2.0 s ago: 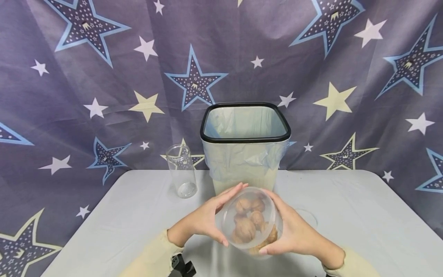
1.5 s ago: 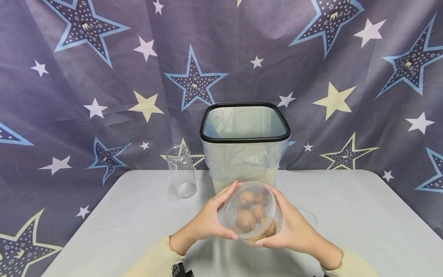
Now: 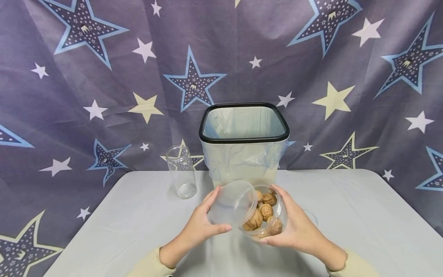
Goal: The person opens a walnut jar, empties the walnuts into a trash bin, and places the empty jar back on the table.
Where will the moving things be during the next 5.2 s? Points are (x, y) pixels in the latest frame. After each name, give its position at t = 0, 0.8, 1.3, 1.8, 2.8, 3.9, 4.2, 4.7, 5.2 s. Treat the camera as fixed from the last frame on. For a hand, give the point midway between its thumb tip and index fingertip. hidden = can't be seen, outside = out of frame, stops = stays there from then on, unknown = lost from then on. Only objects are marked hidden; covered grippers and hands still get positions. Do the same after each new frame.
clear plastic jar: (263, 215) (277, 216) (287, 215) (295, 214) (309, 201) (315, 170) (317, 160) (324, 143) (321, 123)
large translucent round lid: (232, 205) (219, 214) (210, 225) (202, 227) (203, 229) stops
bunch of walnuts: (262, 214) (278, 216) (288, 214) (295, 213) (309, 200) (315, 168) (317, 158) (323, 141) (319, 125)
left hand: (221, 204) (207, 211) (200, 218) (192, 220) (191, 224) (188, 166) (189, 147) (200, 122) (208, 117)
right hand: (260, 210) (275, 213) (286, 212) (294, 210) (309, 198) (316, 167) (318, 158) (325, 140) (321, 121)

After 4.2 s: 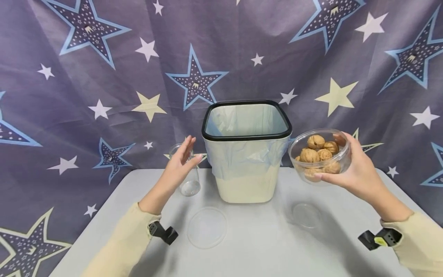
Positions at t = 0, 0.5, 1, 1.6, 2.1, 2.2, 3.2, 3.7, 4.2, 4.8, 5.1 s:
clear plastic jar: (320, 156) (327, 139) (323, 120) (308, 101) (290, 88) (287, 90) (271, 96) (268, 100) (266, 98) (264, 100) (263, 102)
bunch of walnuts: (319, 155) (325, 138) (322, 121) (306, 105) (288, 93) (285, 94) (269, 102) (267, 106) (264, 106) (263, 109) (262, 111)
left hand: (192, 144) (202, 120) (211, 115) (212, 118) stops
right hand: (321, 155) (328, 137) (324, 117) (310, 97) (291, 86) (288, 87) (271, 98) (266, 101) (262, 101) (259, 104) (259, 105)

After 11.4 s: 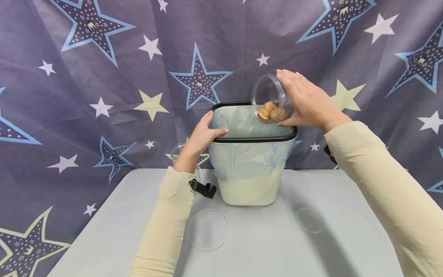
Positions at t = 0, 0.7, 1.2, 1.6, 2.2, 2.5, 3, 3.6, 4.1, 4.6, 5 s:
clear plastic jar: (272, 99) (265, 104) (262, 104) (265, 103) (265, 102) (267, 101) (271, 96) (270, 97) (269, 100) (267, 102) (276, 98)
bunch of walnuts: (271, 113) (265, 117) (261, 117) (264, 116) (264, 113) (265, 113) (269, 108) (262, 111) hidden hidden hidden
right hand: (273, 102) (266, 107) (262, 108) (265, 107) (266, 107) (268, 107) (271, 101) (266, 104) (269, 106) (267, 105) (276, 103)

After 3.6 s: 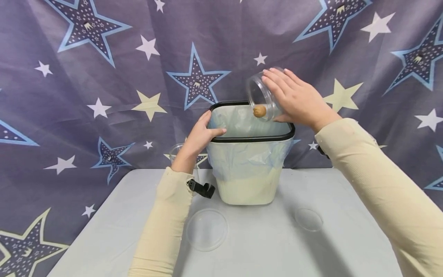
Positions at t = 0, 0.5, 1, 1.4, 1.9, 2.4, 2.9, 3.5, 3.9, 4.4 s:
clear plastic jar: (267, 96) (267, 100) (265, 102) (274, 97) (308, 92) (317, 113) (318, 137) (315, 156) (307, 170) (303, 176)
right hand: (264, 103) (266, 105) (265, 104) (274, 102) (310, 96) (318, 115) (318, 138) (317, 157) (307, 168) (304, 174)

